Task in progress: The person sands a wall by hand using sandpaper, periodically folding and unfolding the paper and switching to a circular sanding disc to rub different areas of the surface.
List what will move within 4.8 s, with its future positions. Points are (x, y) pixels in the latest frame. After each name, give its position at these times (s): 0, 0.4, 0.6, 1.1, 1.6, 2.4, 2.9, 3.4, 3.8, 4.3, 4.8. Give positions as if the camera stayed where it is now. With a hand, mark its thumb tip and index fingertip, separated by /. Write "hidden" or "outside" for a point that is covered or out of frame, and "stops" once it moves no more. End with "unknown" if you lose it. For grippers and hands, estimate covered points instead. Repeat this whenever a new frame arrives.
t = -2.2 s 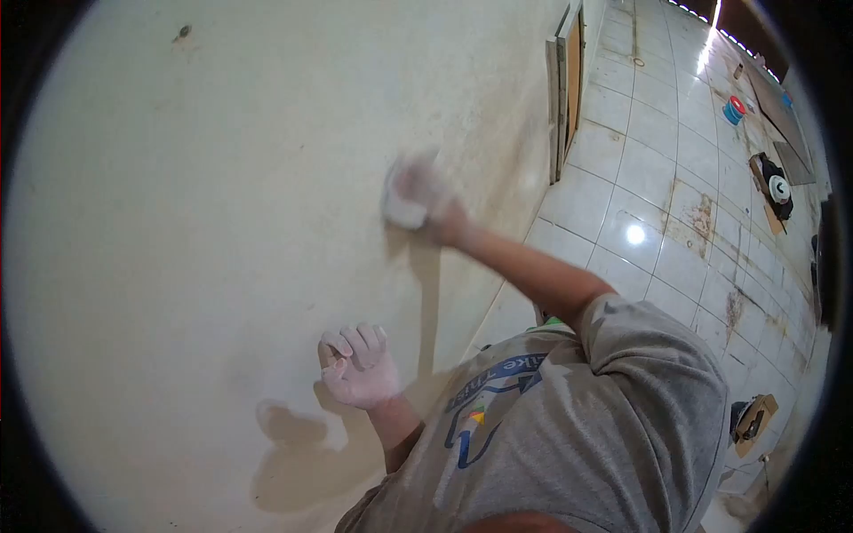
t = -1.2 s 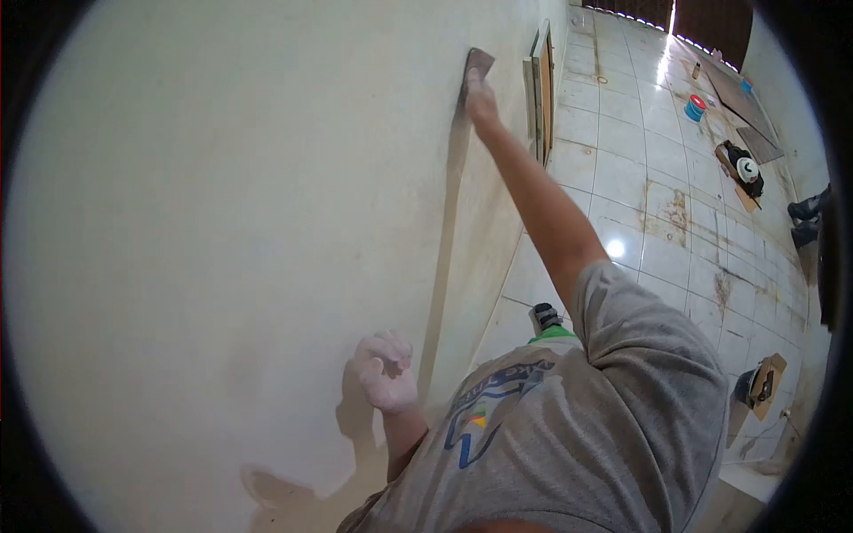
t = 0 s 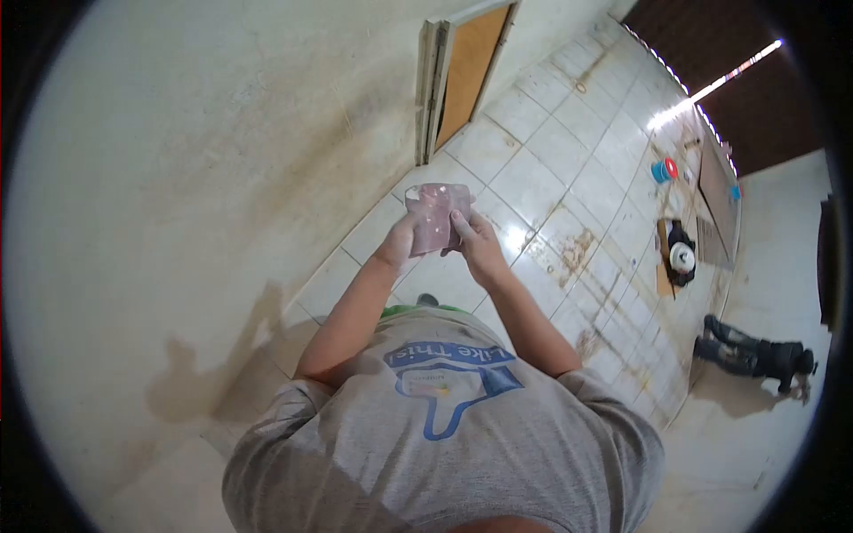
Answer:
reddish-brown sandpaper sheet: (437, 217) (333, 183) (148, 214) (191, 168) (177, 153) (226, 82) (206, 113) (187, 125) (170, 186) (236, 105) (219, 102)
metal-framed wooden panel: (469, 69) (469, 69) (469, 69) (469, 69) (469, 69) (465, 49) (473, 73) (484, 23) stops
left hand: (427, 199)/(453, 202) (331, 184)/(333, 179) (159, 210)/(149, 204) (207, 155)/(183, 164) (188, 137)/(163, 156) (248, 66)/(222, 91) (229, 98)/(209, 113) (208, 103)/(181, 133) (172, 169)/(169, 187) (263, 95)/(238, 102) (238, 90)/(216, 111)
right hand: (456, 211)/(442, 214) (431, 184)/(427, 164) (405, 126)/(395, 120) (339, 88)/(332, 91) (360, 65)/(350, 75) (464, 18)/(453, 5) (456, 9)/(456, 5) (436, 21)/(426, 23) (424, 33)/(411, 36) (395, 52)/(382, 54) (420, 41)/(410, 45)

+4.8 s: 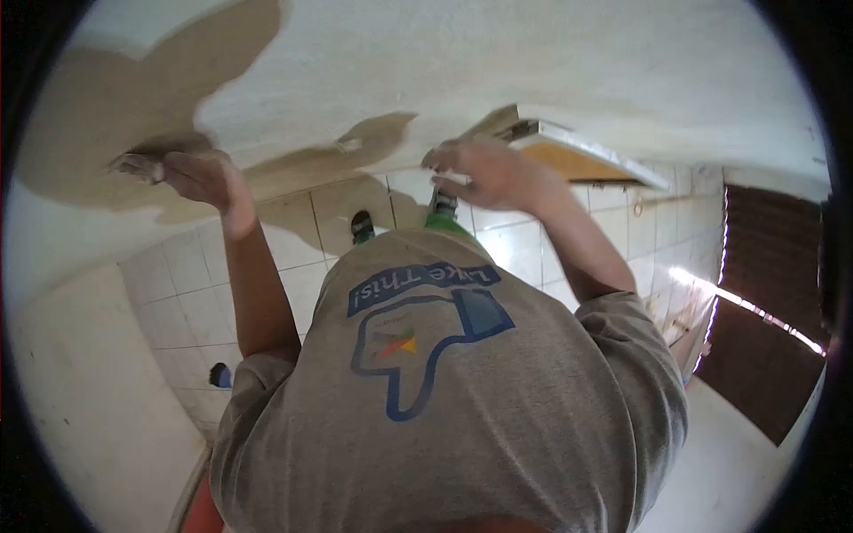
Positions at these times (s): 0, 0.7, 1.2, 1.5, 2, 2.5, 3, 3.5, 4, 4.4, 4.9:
reddish-brown sandpaper sheet: (141, 167) (120, 208) (174, 180) (173, 181) (151, 174) (149, 167) (137, 181) (142, 176) (201, 125) (140, 166) (100, 209)
left hand: (161, 164)/(145, 160) (131, 203)/(130, 199) (194, 176)/(181, 172) (176, 178)/(166, 170) (150, 162)/(154, 161) (152, 155)/(159, 149) (150, 165)/(149, 155) (157, 165)/(132, 171) (231, 128)/(191, 118) (160, 155)/(129, 161) (115, 198)/(109, 190)
right hand: (444, 181)/(434, 166) (495, 210)/(491, 197) (473, 160)/(471, 148) (471, 236)/(464, 238) (496, 239)/(496, 241) (501, 241)/(501, 244) (391, 216)/(369, 202) (392, 192)/(380, 192) (356, 186)/(350, 189) (368, 172)/(367, 176) (399, 186)/(384, 169)

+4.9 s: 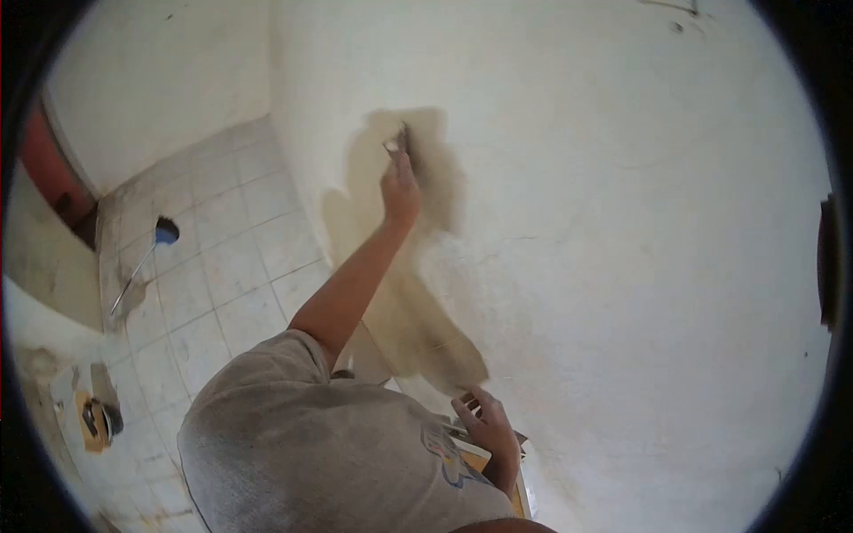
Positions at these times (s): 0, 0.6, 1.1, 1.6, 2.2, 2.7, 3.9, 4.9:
reddish-brown sandpaper sheet: (397, 143) (447, 166) (477, 270) (422, 168) (397, 177) (390, 154) (488, 282) (402, 191)
left hand: (409, 163)/(408, 151) (444, 189)/(443, 165) (480, 282)/(479, 252) (429, 186)/(421, 162) (408, 205)/(403, 187) (406, 174)/(402, 159) (482, 304)/(495, 278) (412, 213)/(412, 187)
right hand: (457, 404)/(461, 388) (479, 423)/(479, 409) (474, 410)/(469, 404) (481, 410)/(463, 411) (466, 409)/(444, 412) (407, 391)/(407, 385) (438, 406)/(438, 390) (414, 374)/(413, 371)

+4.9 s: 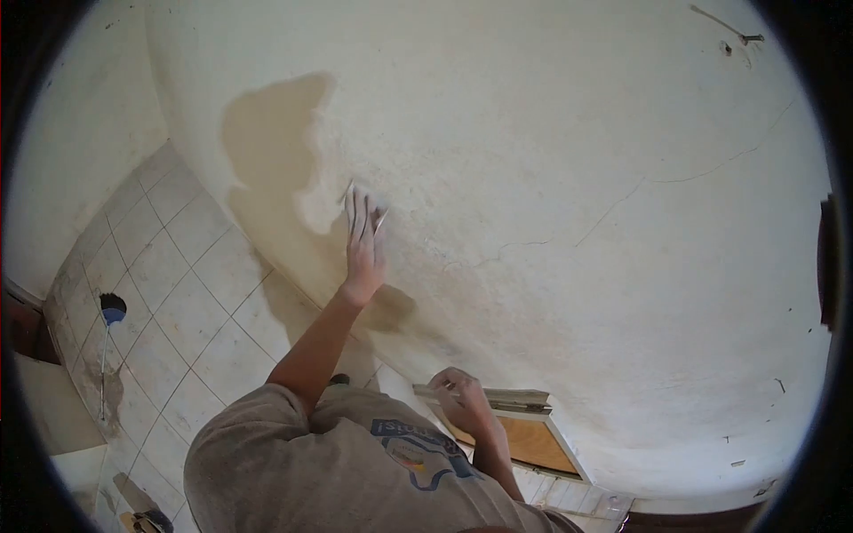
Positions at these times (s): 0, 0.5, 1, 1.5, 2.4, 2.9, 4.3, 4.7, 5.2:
reddish-brown sandpaper sheet: (365, 208) (396, 246) (426, 195) (376, 194) (527, 236) (453, 253) (428, 259) (422, 224) (396, 186)
left hand: (385, 230)/(375, 199) (402, 267)/(407, 244) (439, 231)/(426, 195) (392, 199)/(378, 186) (536, 277)/(514, 239) (475, 272)/(456, 246) (438, 283)/(431, 253) (432, 249)/(425, 215) (422, 235)/(419, 205)
right hand: (441, 388)/(438, 385) (465, 365)/(464, 361) (472, 385)/(470, 382) (494, 401)/(491, 398) (547, 420)/(538, 417) (550, 425)/(546, 420) (488, 393)/(487, 371) (456, 382)/(456, 327) (449, 377)/(431, 349)

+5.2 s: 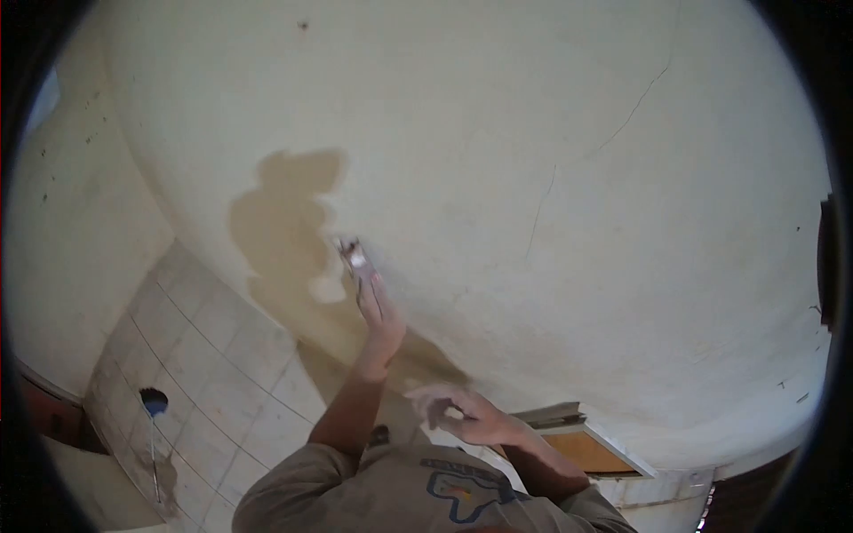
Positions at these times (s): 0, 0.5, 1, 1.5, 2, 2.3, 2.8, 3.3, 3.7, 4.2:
reddish-brown sandpaper sheet: (353, 255) (313, 240) (442, 286) (318, 189) (340, 278) (330, 227) (290, 251) (401, 310) (353, 259) (297, 253)
left hand: (390, 292)/(378, 266) (337, 250)/(315, 233) (463, 312)/(463, 281) (341, 210)/(321, 190) (359, 285)/(339, 271) (356, 251)/(336, 231) (304, 258)/(295, 249) (416, 322)/(403, 298) (376, 275)/(357, 250) (319, 262)/(301, 247)
right hand: (438, 419)/(411, 397) (457, 421)/(437, 406) (470, 430)/(448, 414) (513, 422)/(499, 404) (505, 431)/(495, 415) (491, 429)/(482, 414) (494, 423)/(487, 413) (492, 419)/(484, 409) (473, 380)/(466, 366) (476, 386)/(469, 370)

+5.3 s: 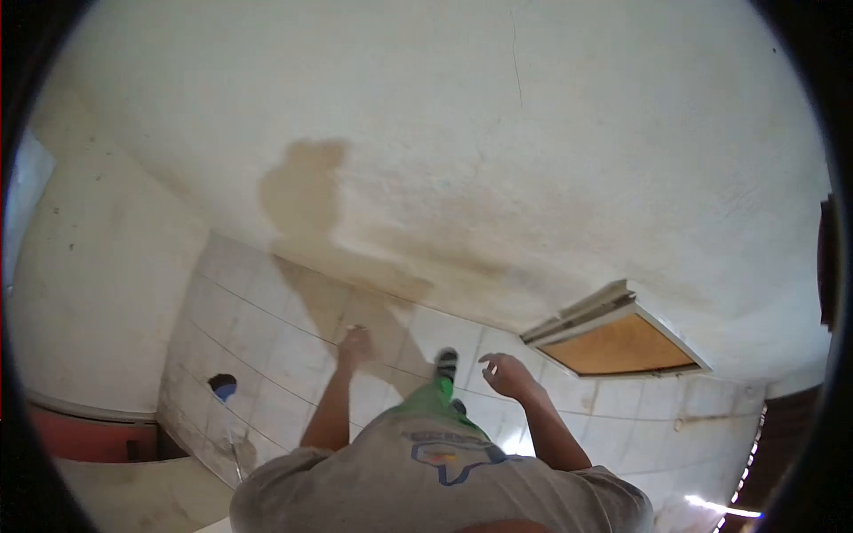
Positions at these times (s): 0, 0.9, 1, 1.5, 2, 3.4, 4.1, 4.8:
reddish-brown sandpaper sheet: (356, 338) (350, 270) (313, 267) (287, 270) (287, 259) (276, 274) (318, 277) hidden
left hand: (361, 340)/(362, 338) (275, 269)/(263, 229) (270, 263)/(260, 218) (262, 263)/(267, 217) (276, 271)/(288, 251) (274, 289)/(280, 257) (248, 258)/(230, 216) (274, 313)/(261, 261)
right hand: (482, 372)/(482, 359) (356, 270)/(355, 269) (321, 267)/(322, 266) (288, 267)/(293, 266) (300, 262)/(309, 264) (302, 289)/(309, 247) (316, 275)/(317, 270) (319, 288)/(324, 276)

